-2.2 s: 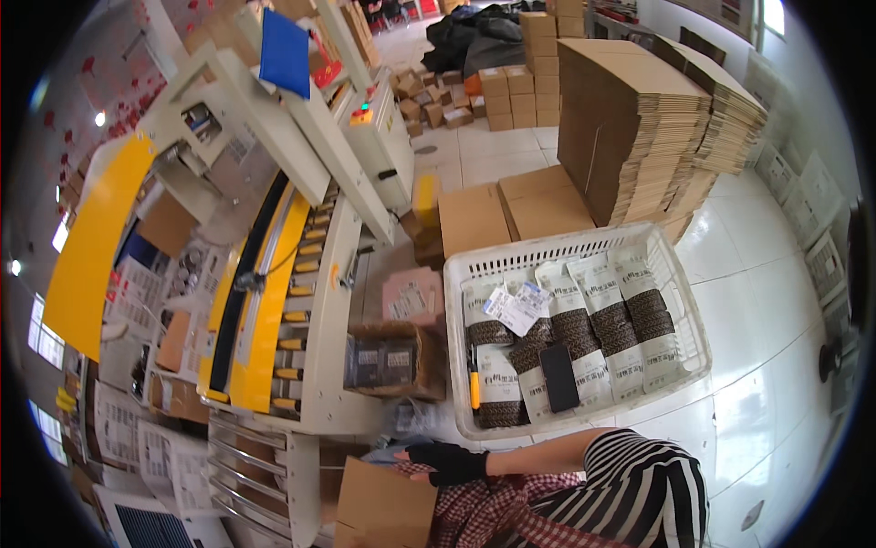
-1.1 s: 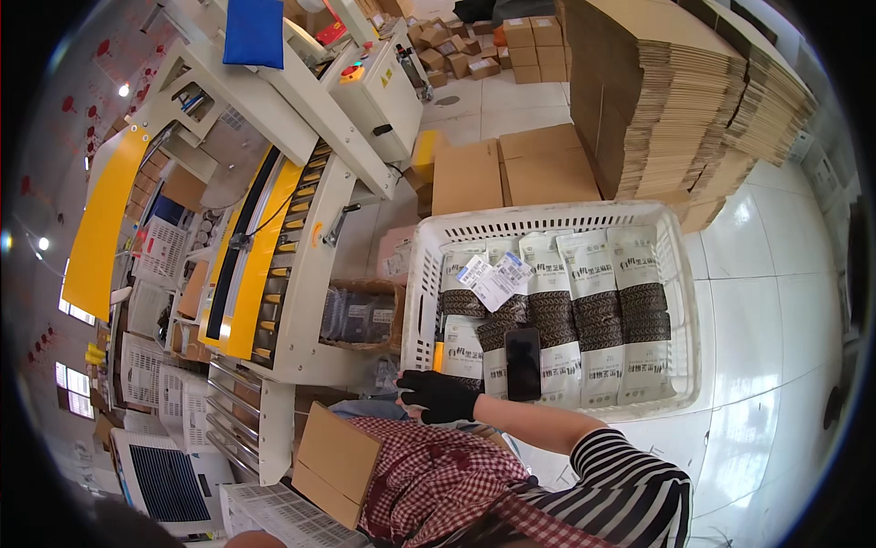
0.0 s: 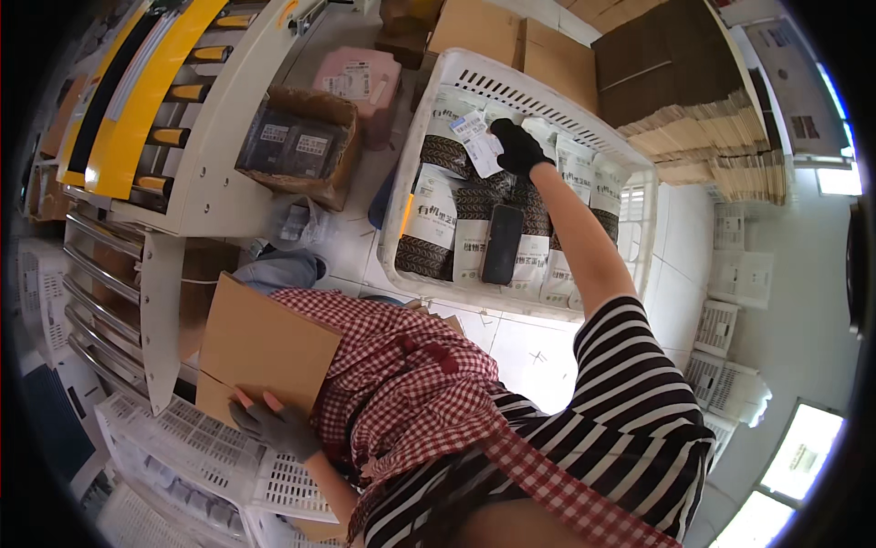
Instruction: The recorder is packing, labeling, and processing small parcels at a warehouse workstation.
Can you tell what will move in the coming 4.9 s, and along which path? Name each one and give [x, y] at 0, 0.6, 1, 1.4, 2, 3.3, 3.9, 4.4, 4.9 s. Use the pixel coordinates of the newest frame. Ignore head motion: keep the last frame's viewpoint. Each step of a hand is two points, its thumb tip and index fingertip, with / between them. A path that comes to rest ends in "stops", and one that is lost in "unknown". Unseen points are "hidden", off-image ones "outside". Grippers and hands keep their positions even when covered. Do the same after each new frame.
large white shipping label: [493, 144] [499, 157] [412, 258] [283, 342] [259, 374] [252, 343] [251, 370] [248, 374] [249, 346]
small white shipping label: hidden hidden hidden [262, 352] [250, 387] [267, 385] stops
flattened cardboard carton: [266, 356] [269, 352] [254, 371] stops
left hand: [265, 393]/[237, 392] [265, 391]/[238, 389] [334, 355]/[307, 329] [291, 392]/[301, 382] [273, 417]/[280, 401] [279, 417]/[257, 418] [292, 430]/[290, 424] [289, 435]/[287, 431] [287, 419]/[280, 416]
right hand: [498, 151]/[490, 131] [509, 147]/[496, 130] [416, 229]/[399, 220] [240, 299]/[218, 266] [282, 383]/[284, 368] [274, 354]/[276, 340] [271, 380]/[273, 367] [267, 382]/[267, 368] [283, 408]/[282, 388]

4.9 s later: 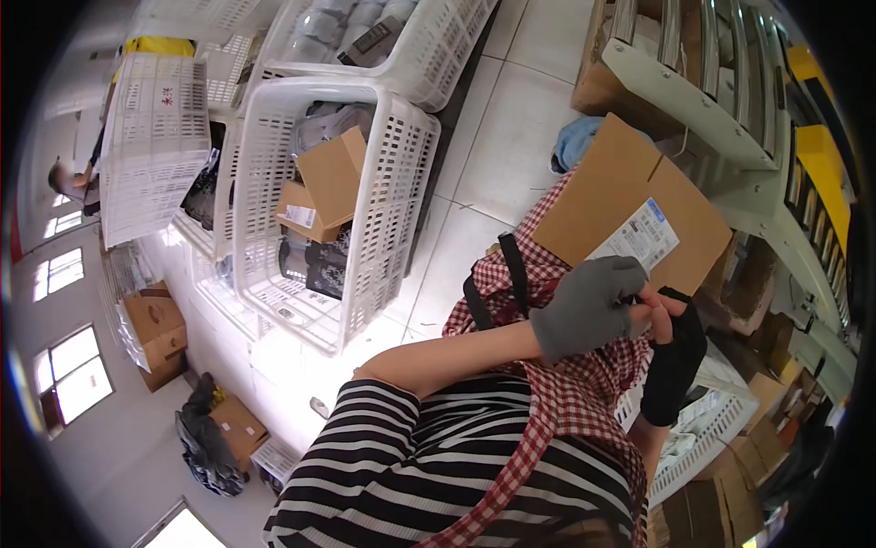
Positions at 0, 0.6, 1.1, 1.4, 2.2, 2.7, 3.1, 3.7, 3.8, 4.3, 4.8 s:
large white shipping label: [698, 273] [709, 274] [780, 289] [785, 330] [773, 280] [751, 279] [688, 271] [657, 264] [655, 266] [670, 288] [684, 268]
small cardboard box: [307, 212] [307, 212] [307, 212] [303, 215] [236, 225] [669, 241] [681, 242] stops
torn old label: [300, 215] [300, 215] [300, 215] [295, 218] [221, 248] [635, 245] [616, 247] [616, 247] [616, 247] [616, 247] hidden
scrap of white backing paper: hidden hidden [344, 268] [346, 249] [313, 258] [642, 352] [572, 335] [564, 275] [563, 275] [611, 280] [619, 200]
left hand: [641, 308]/[645, 299] [309, 181]/[317, 182] [300, 245]/[318, 244] [300, 230]/[320, 226] [247, 261]/[265, 235] [642, 296]/[643, 284] [596, 299]/[590, 279] [583, 218]/[580, 206] [583, 216]/[579, 214] [653, 301]/[650, 243] [656, 234]/[649, 216]
right hand: [654, 307]/[658, 298] [749, 319]/[726, 308] [799, 360]/[780, 333] [789, 401]/[787, 385] [788, 352]/[776, 324] [746, 370]/[747, 347] [676, 349]/[693, 330] [656, 333]/[665, 317] [653, 334]/[665, 316] [663, 339]/[677, 321] [658, 349]/[679, 329]

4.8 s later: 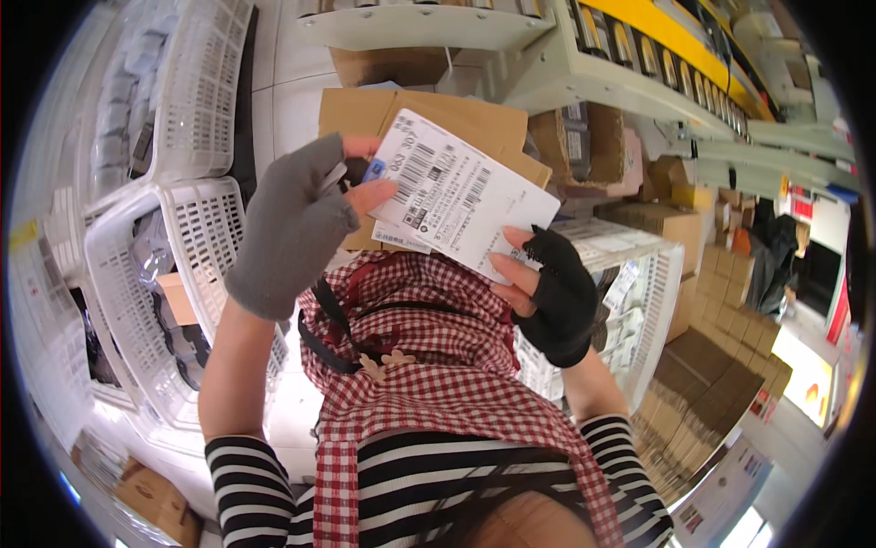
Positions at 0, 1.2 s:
large white shipping label: [458, 192] [469, 166]
scrap of white backing paper: [333, 175] [327, 146]
left hand: [390, 182]/[383, 167] [379, 151]/[365, 147]
right hand: [497, 283]/[493, 256] [522, 245]/[516, 213]

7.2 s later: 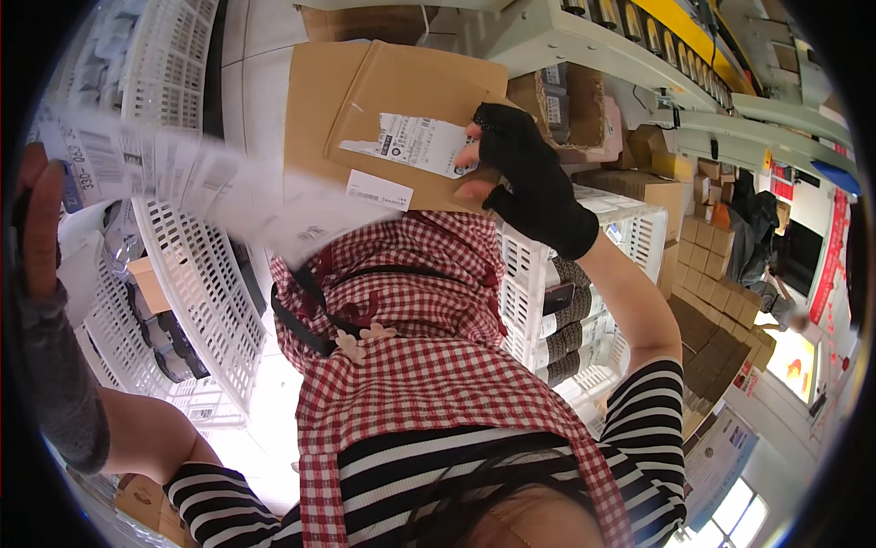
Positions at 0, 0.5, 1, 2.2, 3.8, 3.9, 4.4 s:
large white shipping label: [212, 185] [210, 123] [205, 195] [219, 142] [359, 177] [358, 181] [352, 182]
small cardboard box: [415, 126] [421, 110] [413, 111] [426, 151] [422, 140] stops
torn old label: [418, 144] [413, 114] [403, 108] [420, 152] [488, 325] [487, 324] [474, 286]
scrap of white backing paper: hidden hidden hidden hidden [147, 193] [146, 196] [170, 206]
left hand: [70, 153]/[57, 164] [58, 166]/[52, 175] [58, 159]/[47, 167] [41, 215]/[53, 152] [218, 158]/[198, 151] [217, 161]/[197, 154] [240, 185]/[226, 173]
right hand: [467, 180]/[470, 152] [453, 147]/[466, 133] [461, 114]/[469, 101] [449, 122]/[465, 122] [465, 263]/[453, 238] [471, 266]/[457, 242] [445, 228]/[449, 196]

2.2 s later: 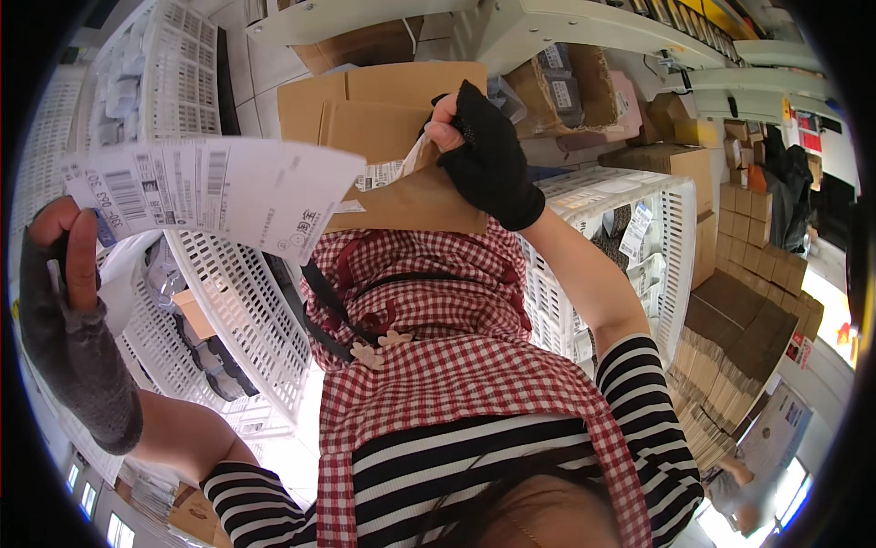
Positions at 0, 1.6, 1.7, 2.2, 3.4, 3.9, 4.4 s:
large white shipping label: [219, 192] [320, 206] [319, 210] [327, 208] [385, 171] stops
torn old label: [404, 164] [492, 324] [492, 323] [466, 288] hidden hidden hidden
scrap of white backing paper: hidden [157, 249] [157, 251] [180, 253] hidden hidden hidden
left hand: [80, 271]/[82, 223] [203, 214]/[189, 211] [203, 216]/[189, 213] [229, 229]/[219, 221] [316, 180]/[309, 188] stops
right hand: [426, 131]/[442, 127] [464, 265]/[447, 242] [471, 267]/[452, 245] [428, 235]/[433, 203] [456, 163]/[473, 164] [452, 168]/[468, 164] [451, 169]/[471, 167]

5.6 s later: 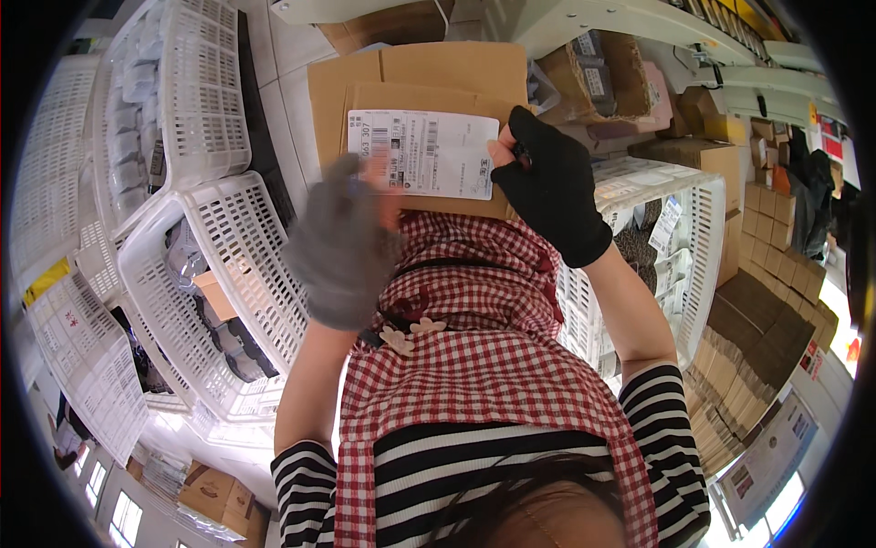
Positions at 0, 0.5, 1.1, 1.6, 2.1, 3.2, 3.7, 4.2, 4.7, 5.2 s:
large white shipping label: [422, 153] [424, 153] [419, 156] [418, 149] [388, 152] hidden hidden hidden hidden hidden
small cardboard box: [431, 149] [431, 149] [440, 149] [435, 152] [402, 152] hidden hidden hidden hidden hidden
scrap of white backing paper: hidden hidden [293, 251] [311, 261] [325, 268] [457, 251] [538, 253] hidden hidden hidden
left hand: [393, 187]/[359, 168] [382, 181]/[362, 130] [411, 221]/[375, 160] [504, 235]/[506, 170] [322, 166]/[335, 164] [508, 172]/[501, 182] [582, 150]/[562, 150] [378, 127]/[388, 118] [422, 151]/[377, 124] [226, 44]/[230, 49]
right hand: [493, 150]/[512, 151] [492, 153]/[512, 152] [438, 175]/[428, 116] [544, 132]/[537, 124] [480, 158]/[481, 128] unknown

